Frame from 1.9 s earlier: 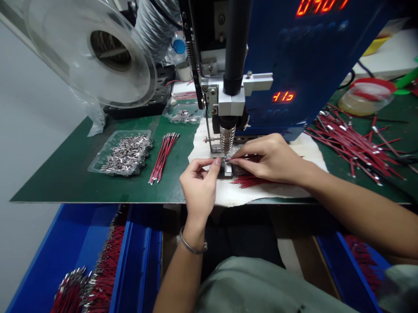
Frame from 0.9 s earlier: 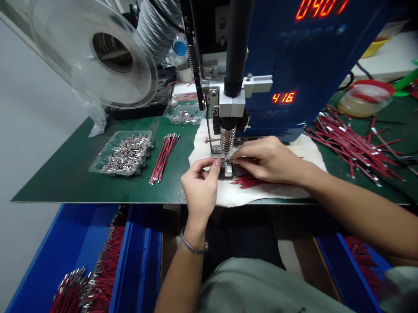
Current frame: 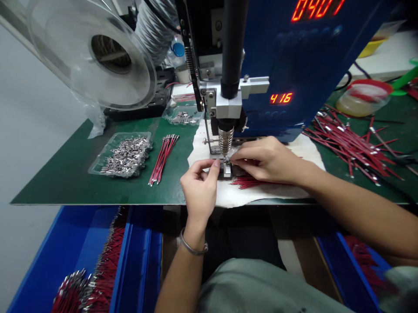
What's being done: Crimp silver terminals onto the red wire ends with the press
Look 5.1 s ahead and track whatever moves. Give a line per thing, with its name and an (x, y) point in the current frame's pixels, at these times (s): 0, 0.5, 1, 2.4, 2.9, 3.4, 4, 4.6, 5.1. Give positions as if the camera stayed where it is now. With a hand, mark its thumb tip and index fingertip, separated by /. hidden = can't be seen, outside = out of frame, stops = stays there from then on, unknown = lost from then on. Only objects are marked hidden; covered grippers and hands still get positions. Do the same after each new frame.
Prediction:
red wire: (252, 161) (251, 161) (251, 161) (231, 161) stops

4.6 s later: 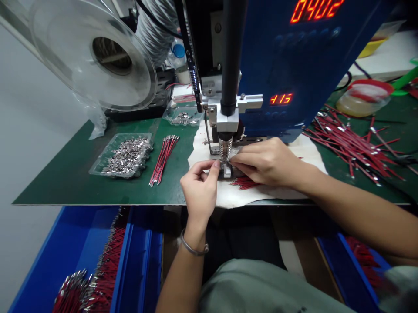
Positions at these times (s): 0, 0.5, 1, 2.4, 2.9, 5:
red wire: (231, 162) (231, 162) (232, 166) (157, 195) hidden hidden
left hand: (220, 162)/(217, 164) (219, 161)/(216, 164) (202, 157)/(210, 170) (165, 163)/(159, 176) (166, 150)/(157, 161) (208, 158)/(208, 164)
right hand: (237, 163)/(235, 163) (237, 163)/(234, 163) (241, 168)/(233, 171) (260, 207)/(249, 208) (254, 214)/(251, 218) unknown

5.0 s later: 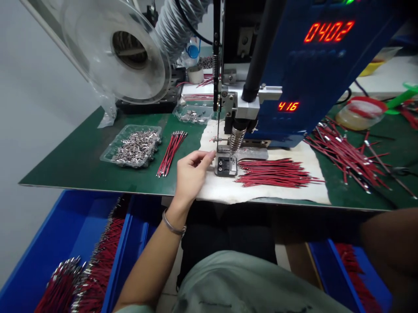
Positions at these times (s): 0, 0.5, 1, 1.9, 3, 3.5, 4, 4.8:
silver terminal: (216, 153) (219, 157) (220, 161) (219, 153) (224, 156) (224, 156) (225, 157) (230, 157)
left hand: (219, 154)/(217, 160) (219, 156)/(214, 160) (221, 161)/(217, 160) (222, 153)/(221, 153) (226, 156)/(225, 157) (225, 157)/(225, 158) (226, 157)/(225, 158) (229, 157)/(228, 154)

